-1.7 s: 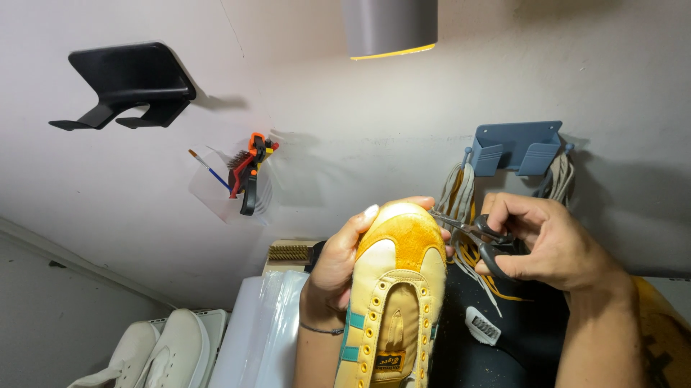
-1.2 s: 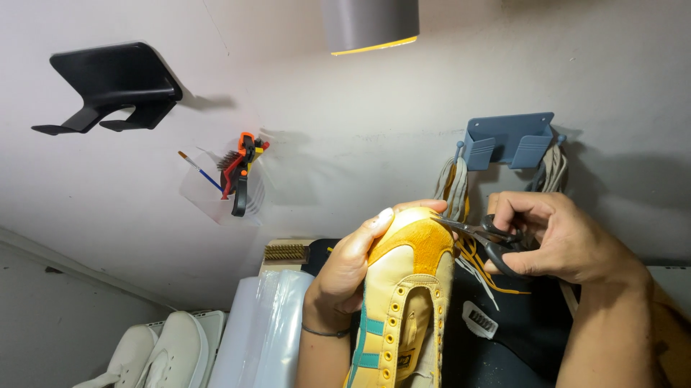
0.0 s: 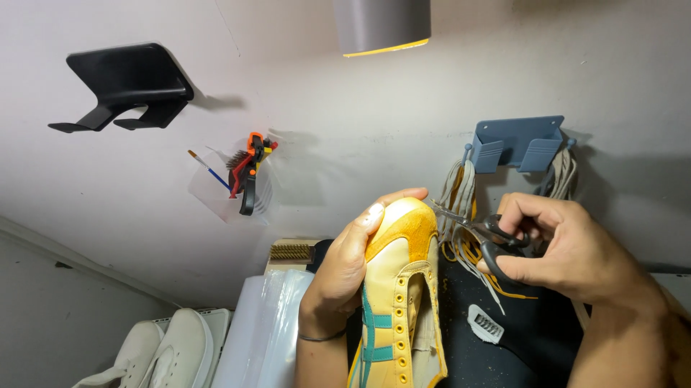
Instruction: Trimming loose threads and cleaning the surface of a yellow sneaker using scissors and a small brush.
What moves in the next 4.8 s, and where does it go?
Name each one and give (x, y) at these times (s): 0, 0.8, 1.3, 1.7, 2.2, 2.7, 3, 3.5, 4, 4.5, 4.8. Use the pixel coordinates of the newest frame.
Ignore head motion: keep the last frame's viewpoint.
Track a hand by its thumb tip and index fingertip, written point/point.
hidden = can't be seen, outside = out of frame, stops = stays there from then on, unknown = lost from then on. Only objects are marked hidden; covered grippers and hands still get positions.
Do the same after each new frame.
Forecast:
yellow sneaker with green stripes: (401, 308) (397, 306) (390, 303) (406, 310) (431, 319) (431, 320) (433, 320) (392, 304) (366, 299) (363, 292) (366, 293)
black-handled scissors: (479, 232) (473, 236) (494, 216) (482, 239) (511, 248) (515, 247) (514, 245) (486, 219) (445, 216) (433, 223) (435, 225)
left hand: (378, 205)/(425, 193) (377, 209)/(412, 185) (360, 207)/(401, 183) (386, 212)/(437, 197) (420, 221)/(470, 210) (426, 222)/(470, 210) (425, 221)/(470, 210) (368, 202)/(420, 183) (338, 200)/(396, 188) (330, 196)/(390, 186) (335, 195)/(392, 190)
right hand: (483, 265)/(520, 244) (481, 263)/(512, 249) (490, 248)/(517, 233) (492, 273)/(519, 248) (530, 278)/(551, 259) (528, 281)/(558, 262) (530, 275)/(555, 261) (483, 259)/(503, 231) (449, 256)/(470, 231) (436, 255)/(462, 236) (439, 257)/(465, 237)

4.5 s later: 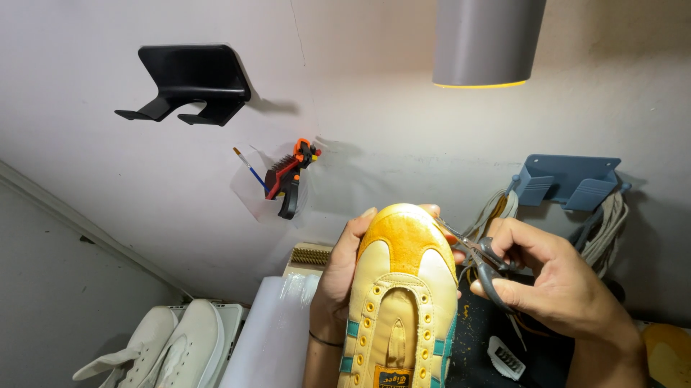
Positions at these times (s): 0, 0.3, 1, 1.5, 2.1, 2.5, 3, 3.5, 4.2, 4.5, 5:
yellow sneaker with green stripes: (402, 315) (404, 316) (408, 309) (420, 310) (419, 308) (419, 308) stops
black-handled scissors: (475, 252) (476, 254) (493, 231) (496, 233) (496, 236) (491, 234) (495, 241) (493, 241) (493, 240) (494, 238) (500, 247)
left hand: (378, 213)/(438, 211) (382, 212)/(440, 215) (369, 195)/(428, 186) (383, 192)/(442, 190) (384, 198)/(442, 198) (387, 199)/(444, 197) (390, 202)/(447, 202) (391, 201)/(450, 194) (393, 200)/(450, 196) (392, 202)/(450, 198) (397, 204)/(456, 205)
right hand: (475, 286)/(505, 271) (478, 288)/(508, 272) (490, 267)/(503, 250) (494, 271)/(517, 257) (493, 269)/(516, 258) (490, 267)/(514, 254) (496, 275)/(518, 256) (496, 276)/(521, 256) (494, 272)/(522, 259) (495, 274)/(522, 256) (502, 282)/(529, 264)

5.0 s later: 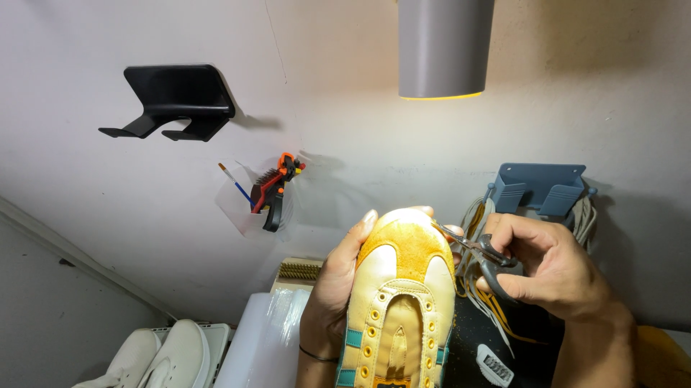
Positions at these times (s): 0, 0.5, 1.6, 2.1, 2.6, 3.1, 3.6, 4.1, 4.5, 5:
right hand: (481, 285)/(505, 266) (485, 281)/(512, 263) (486, 287)/(518, 268) (493, 283)/(525, 268) (489, 279)/(522, 267) (484, 286)/(514, 265) (476, 282)/(508, 266) stops

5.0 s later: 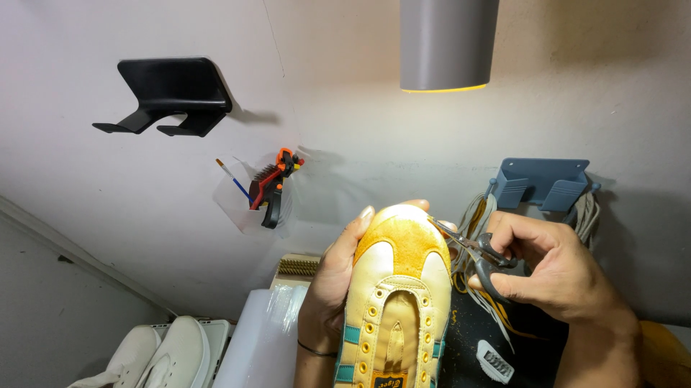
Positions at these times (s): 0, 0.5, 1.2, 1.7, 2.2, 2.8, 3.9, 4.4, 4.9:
yellow sneaker with green stripes: (397, 315) (397, 318) (401, 319) (402, 319) (409, 320) (411, 311) (415, 303) (400, 309) (406, 316)
black-handled scissors: (474, 247) (488, 247) (485, 252) (495, 247) (489, 255) (479, 248) (480, 235) (490, 229) (495, 249)
left hand: (374, 208)/(429, 202) (375, 212)/(430, 210) (385, 214)/(437, 216) (386, 216)/(434, 214) (395, 219)/(434, 214) (395, 225)/(394, 193) (400, 229)/(385, 185) (374, 204)/(416, 196) (388, 211)/(442, 210)
right hand: (476, 281)/(510, 263) (486, 281)/(518, 262) (488, 287)/(522, 267) (493, 283)/(523, 264) (492, 285)/(526, 266) (480, 281)/(525, 269) (473, 266)/(506, 266) (487, 265)/(511, 249) (500, 283)/(521, 267)

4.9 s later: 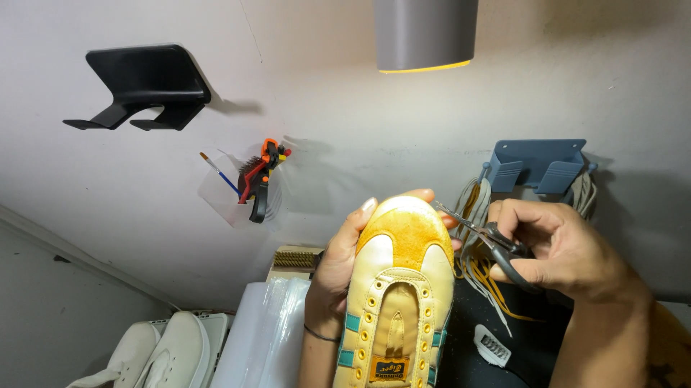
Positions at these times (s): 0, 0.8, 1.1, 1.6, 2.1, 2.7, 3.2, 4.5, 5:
yellow sneaker with green stripes: (396, 308) (398, 304) (392, 303) (391, 305) (391, 307) (395, 308) (381, 300) (399, 326) outside
black-handled scissors: (487, 236) (537, 192) (514, 186) (483, 193) (518, 187) (510, 190) (505, 190) (520, 278) (472, 383)
left hand: (375, 202)/(432, 198) (374, 200)/(426, 189) (370, 195)/(415, 185) (376, 196)/(422, 187) (378, 200)/(426, 187) (381, 202)/(424, 187) (359, 192)/(397, 181) (373, 211)/(425, 214) (350, 311)/(373, 309)
right hand: (493, 271)/(514, 254) (528, 242)/(490, 229) (504, 232)/(462, 224) (481, 228)/(446, 225) (506, 233)/(457, 225) (510, 229)/(463, 227) (497, 226)/(448, 234) (506, 303)/(471, 300) outside

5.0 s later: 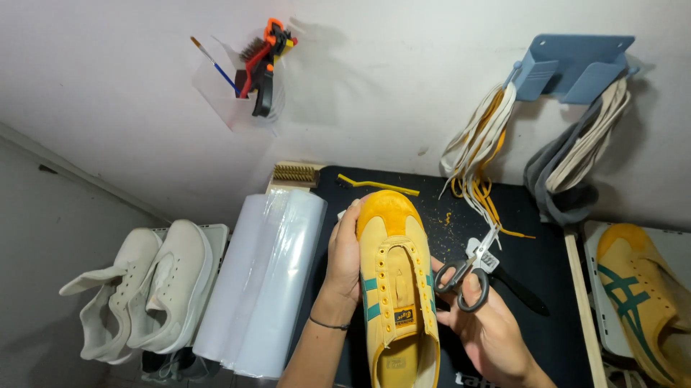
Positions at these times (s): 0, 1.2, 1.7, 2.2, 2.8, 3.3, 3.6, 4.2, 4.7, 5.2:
yellow sneaker with green stripes: (398, 293) (402, 310) (397, 315) (398, 314) (396, 315) (378, 323) stops
black-handled scissors: (473, 265) (463, 262) (458, 267) (453, 273) (460, 280) stops
white-headed brush with black handle: (497, 271) (497, 271) (497, 271) (497, 271) (497, 271) (494, 249) (438, 250) (419, 267) (422, 258) (445, 230)
left hand: (358, 201)/(381, 201) (400, 302)/(376, 252) (393, 294)/(368, 252) (392, 294)/(367, 251) (399, 361)/(357, 289) (339, 336)/(353, 292) (343, 349)/(352, 294) (348, 354)/(354, 293) (352, 359)/(353, 294) (350, 360)/(354, 295)
right hand: (466, 273)/(436, 279) (469, 296)/(456, 301) (463, 303)/(474, 301) (462, 305)/(479, 297) (485, 316)/(490, 313) (503, 265)/(507, 256) (454, 267)/(448, 254) (437, 274)/(429, 263) (439, 264)/(430, 254) (458, 245)/(449, 234)

